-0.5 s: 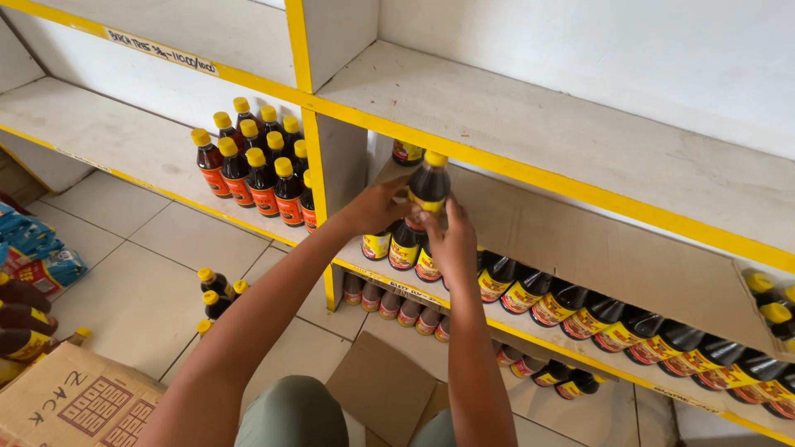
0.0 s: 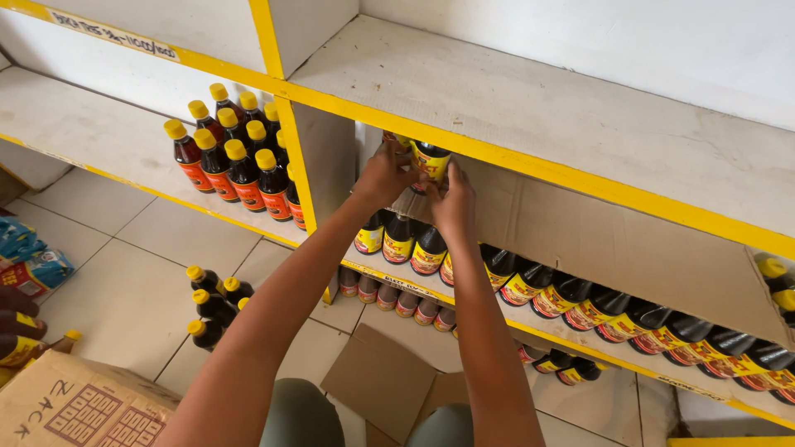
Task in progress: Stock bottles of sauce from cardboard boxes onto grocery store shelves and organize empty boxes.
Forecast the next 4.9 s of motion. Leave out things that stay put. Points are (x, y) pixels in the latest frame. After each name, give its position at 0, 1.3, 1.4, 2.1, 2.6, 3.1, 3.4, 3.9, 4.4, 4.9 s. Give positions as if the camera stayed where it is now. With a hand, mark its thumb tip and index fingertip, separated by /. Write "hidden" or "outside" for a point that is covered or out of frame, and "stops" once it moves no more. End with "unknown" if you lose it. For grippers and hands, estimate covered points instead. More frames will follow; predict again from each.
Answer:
dark sauce bottle with yellow cap and label: (431, 163) (426, 157) (425, 158) (428, 159) (423, 135) stops
dark sauce bottle with yellow cap and label: (244, 304) (244, 304) (244, 304) (244, 304) (244, 304) (244, 304) (252, 305) (265, 307) (274, 264) (413, 203)
left hand: (423, 177)/(404, 147) (399, 139)/(386, 128) (402, 140)/(392, 131) (405, 149)/(398, 141) (293, 292)/(286, 300) (279, 338)/(256, 329) (280, 334)/(255, 318) (288, 333)/(274, 316) (296, 296)/(289, 271) (405, 228)/(403, 181)
right hand: (424, 180)/(442, 161) (431, 153)/(453, 134) (432, 153)/(452, 134) (433, 157)/(450, 137) (333, 273)/(332, 264) (280, 329)/(282, 299) (285, 324)/(280, 296) (283, 329)/(287, 308) (306, 294)/(311, 266) (417, 229)/(436, 204)

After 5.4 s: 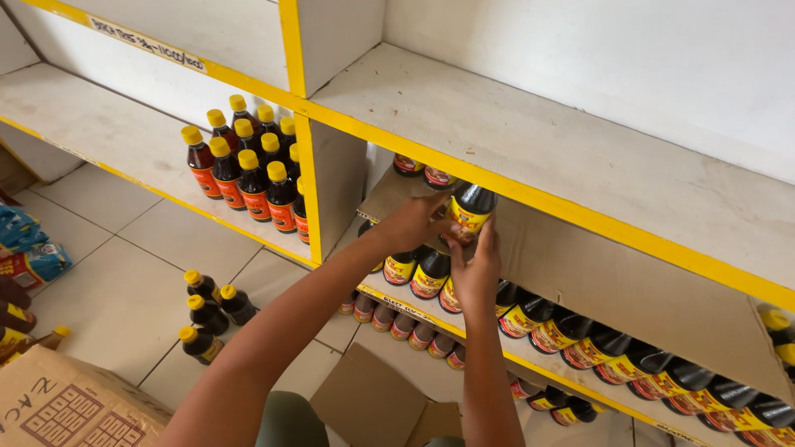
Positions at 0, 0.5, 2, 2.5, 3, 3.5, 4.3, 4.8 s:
dark sauce bottle with yellow cap and label: (470, 211) (470, 198) (468, 187) (459, 172) stops
dark sauce bottle with yellow cap and label: (200, 344) (200, 344) (200, 344) (200, 344) (200, 344) (209, 336) (235, 335) (268, 281)
left hand: (456, 229)/(455, 195) (460, 206)/(452, 186) (452, 204)/(456, 178) (321, 324)/(323, 311) (204, 379)/(192, 368) (224, 356)/(207, 348) (239, 357)/(234, 338) (265, 304)/(263, 283)
right hand: (454, 238)/(491, 209) (459, 210)/(487, 192) (465, 195)/(491, 177) (313, 277)/(318, 273) (238, 350)/(244, 326) (227, 350)/(222, 323) (248, 349)/(252, 333) (279, 303)/(294, 284)

